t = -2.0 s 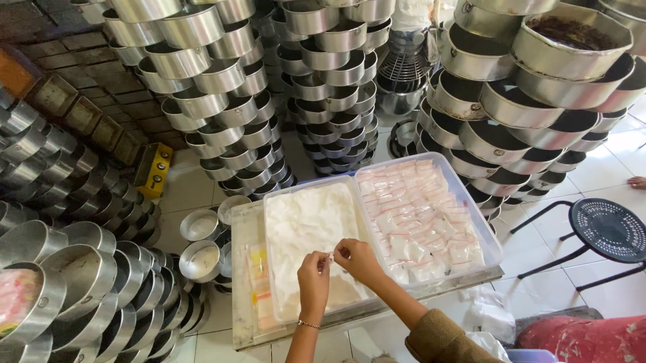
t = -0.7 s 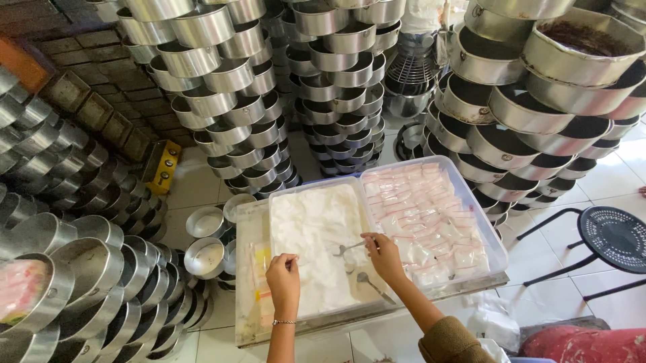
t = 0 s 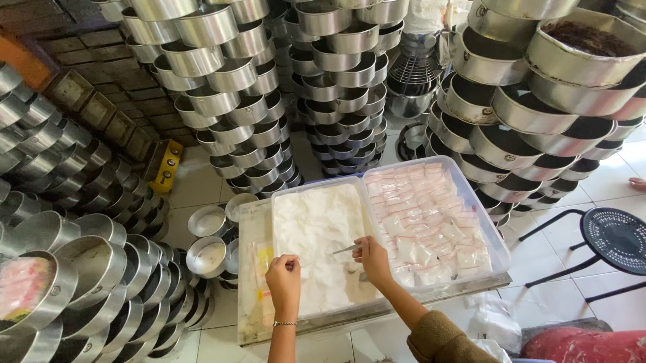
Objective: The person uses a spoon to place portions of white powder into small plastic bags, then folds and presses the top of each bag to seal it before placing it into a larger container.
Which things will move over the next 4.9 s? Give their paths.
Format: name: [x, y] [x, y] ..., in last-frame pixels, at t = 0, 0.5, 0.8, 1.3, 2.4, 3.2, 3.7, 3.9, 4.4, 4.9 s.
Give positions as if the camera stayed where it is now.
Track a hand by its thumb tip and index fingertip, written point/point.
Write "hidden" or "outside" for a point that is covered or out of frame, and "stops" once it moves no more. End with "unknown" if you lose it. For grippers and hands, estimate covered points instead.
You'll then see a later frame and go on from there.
small metal spoon: [345, 249] [348, 248] [350, 245] [341, 244] [327, 241] [321, 243] [316, 244] [327, 222] [351, 251] [347, 253]
small clear zip bag: [295, 265] [297, 263] [299, 260] [306, 255] [315, 251] [312, 251] [309, 251] [304, 255] [295, 259] [293, 264]
left hand: [297, 263]/[298, 260] [298, 261]/[299, 260] [301, 259]/[301, 257] [308, 257]/[309, 253] [320, 251]/[317, 249] [315, 248]/[313, 247] [311, 249]/[309, 248] [304, 250]/[302, 249] [298, 256]/[296, 253] [296, 262]/[294, 258]
right hand: [363, 240]/[355, 244] [377, 238]/[366, 242] [381, 233]/[369, 238] [376, 225]/[364, 232] [326, 215]/[331, 218] [320, 227]/[317, 230] [319, 242]/[318, 233] [343, 217]/[340, 215] [368, 239]/[363, 244] [373, 238]/[365, 243]

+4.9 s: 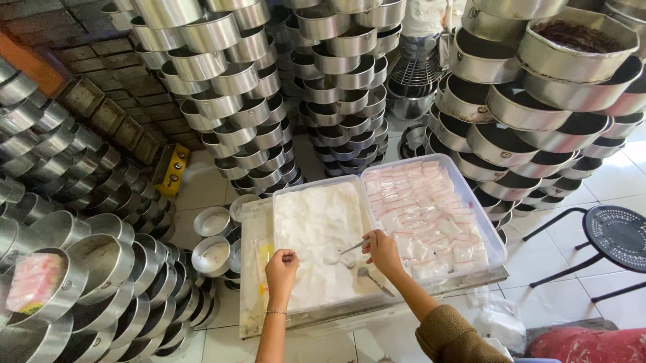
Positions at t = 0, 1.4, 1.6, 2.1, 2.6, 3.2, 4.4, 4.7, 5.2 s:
small metal spoon: [347, 250] [347, 237] [347, 235] [345, 232] [328, 227] [319, 230] hidden hidden hidden
small clear zip bag: [295, 261] [304, 257] [303, 256] [309, 252] [315, 245] [311, 244] [331, 250] [327, 252] [325, 252]
left hand: [297, 259]/[295, 255] [304, 255]/[302, 253] [304, 254]/[303, 252] [310, 250]/[308, 248] [317, 244]/[315, 243] [314, 242]/[312, 241] [318, 248]/[321, 240] [324, 252]/[324, 245] [320, 251]/[322, 245]
right hand: [372, 234]/[365, 240] [378, 220]/[368, 226] [378, 219]/[368, 225] [370, 210]/[362, 219] [335, 207]/[337, 210] [322, 213]/[319, 214] [335, 249]/[335, 243] stops

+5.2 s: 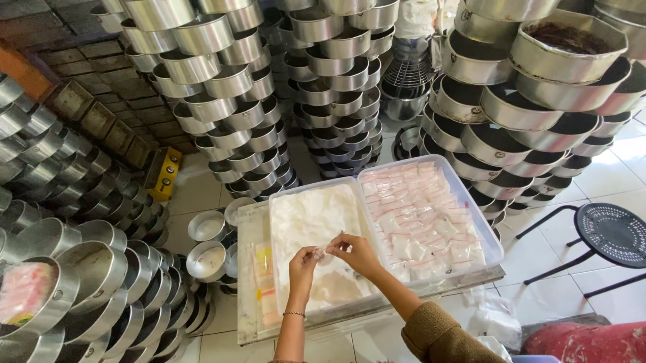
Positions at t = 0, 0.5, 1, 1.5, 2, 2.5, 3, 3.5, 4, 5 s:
small clear zip bag: [323, 256] [326, 255] [327, 255] [342, 256] [367, 231] [375, 198] [376, 198] hidden hidden hidden
left hand: [318, 255]/[320, 250] [320, 252]/[321, 247] [320, 249]/[323, 248] [336, 248]/[336, 247] [354, 243]/[357, 224] [347, 244]/[349, 235] [322, 258]/[325, 251] [280, 274]/[279, 264] [265, 310]/[257, 297] [265, 299]/[264, 295]
right hand: [330, 252]/[331, 251] [330, 246]/[330, 247] [331, 248]/[332, 248] [344, 254]/[346, 254] [375, 228]/[371, 223] [377, 199]/[372, 194] [376, 202]/[377, 195] [364, 199]/[365, 192] [296, 256]/[295, 255] [268, 286]/[276, 280]

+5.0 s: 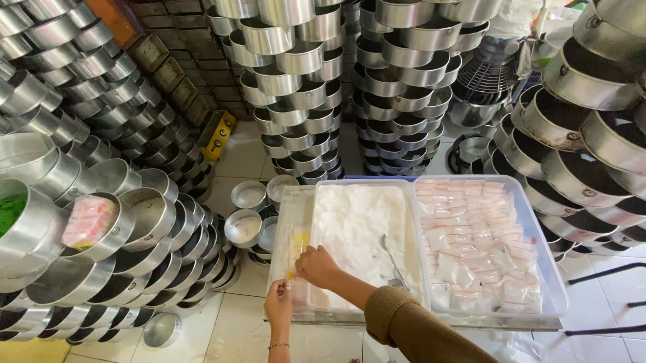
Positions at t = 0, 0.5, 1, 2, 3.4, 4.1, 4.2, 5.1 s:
small clear zip bag: hidden [291, 277] [293, 274] [301, 257] [357, 264] [369, 265] [369, 266] [364, 274]
left hand: [289, 287]/[288, 283] [289, 285]/[285, 281] [297, 290]/[290, 279] [296, 301]/[300, 290] [357, 262]/[352, 260] [367, 263]/[368, 259] [368, 263]/[368, 262] [362, 274]/[367, 270]
right hand: [295, 276]/[303, 271] [306, 268]/[298, 269] [299, 267]/[300, 264] [303, 247]/[305, 246] [362, 266]/[363, 266] [372, 269]/[376, 266] [373, 269]/[376, 265] [373, 272]/[372, 274]

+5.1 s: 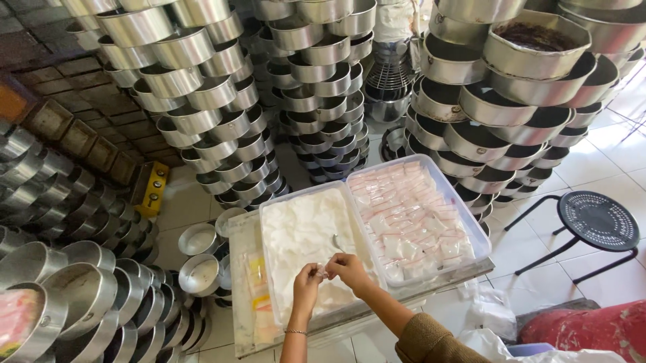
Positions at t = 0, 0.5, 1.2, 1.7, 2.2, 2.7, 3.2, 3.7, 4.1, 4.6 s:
small metal spoon: [340, 248] [340, 248] [341, 250] [344, 239] [347, 233] [341, 230] [336, 239] [331, 241] [329, 241] [324, 233]
small clear zip bag: [322, 272] [314, 276] [303, 276] [295, 276] [285, 275] [280, 274] [279, 272] [277, 271] [285, 266] [294, 253]
left hand: [321, 273]/[325, 268] [316, 278]/[311, 259] [307, 273]/[309, 271] [298, 275]/[297, 275] [289, 273]/[286, 272] [280, 277]/[282, 270] [280, 275]/[283, 264] [281, 275]/[283, 263] [286, 268]/[288, 258] [294, 256]/[296, 244]
right hand: [329, 268]/[328, 270] [322, 276]/[322, 276] [363, 267]/[364, 268] [359, 255]/[361, 246] [354, 239]/[354, 237] [352, 237]/[348, 231] [352, 232]/[345, 234] [352, 231]/[343, 235] [355, 224]/[345, 230] [350, 214]/[340, 221]

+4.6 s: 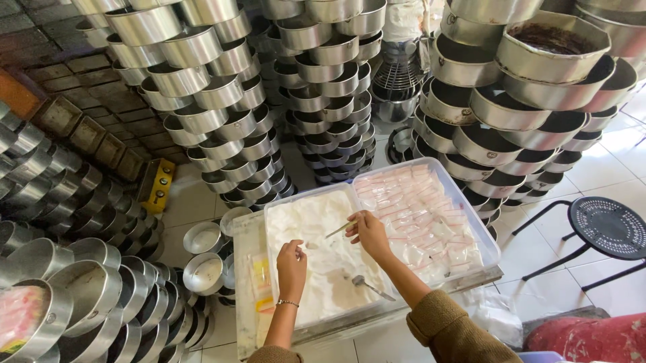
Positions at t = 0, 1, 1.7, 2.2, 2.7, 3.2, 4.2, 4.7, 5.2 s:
small metal spoon: [333, 233] [328, 233] [313, 241] [311, 235] [310, 228] [308, 219] [341, 248] [337, 248] [335, 248]
small clear zip bag: [302, 252] [303, 252] [305, 247] [300, 246] [298, 244] [295, 246] [297, 258] [286, 262] [284, 260]
left hand: [302, 255]/[304, 243] [307, 254]/[305, 247] [309, 247]/[307, 240] [308, 244]/[304, 239] [308, 240]/[300, 237] [298, 242]/[295, 237] [299, 256]/[297, 249] [289, 260]/[287, 252] [288, 258]/[286, 251]
right hand: [359, 214]/[349, 220] [338, 210]/[336, 219] [310, 219]/[311, 220] [309, 225]/[305, 227] [311, 233]/[307, 235] [322, 219]/[322, 216] [357, 232]/[351, 238] [359, 231]/[351, 237] [363, 225]/[353, 231]

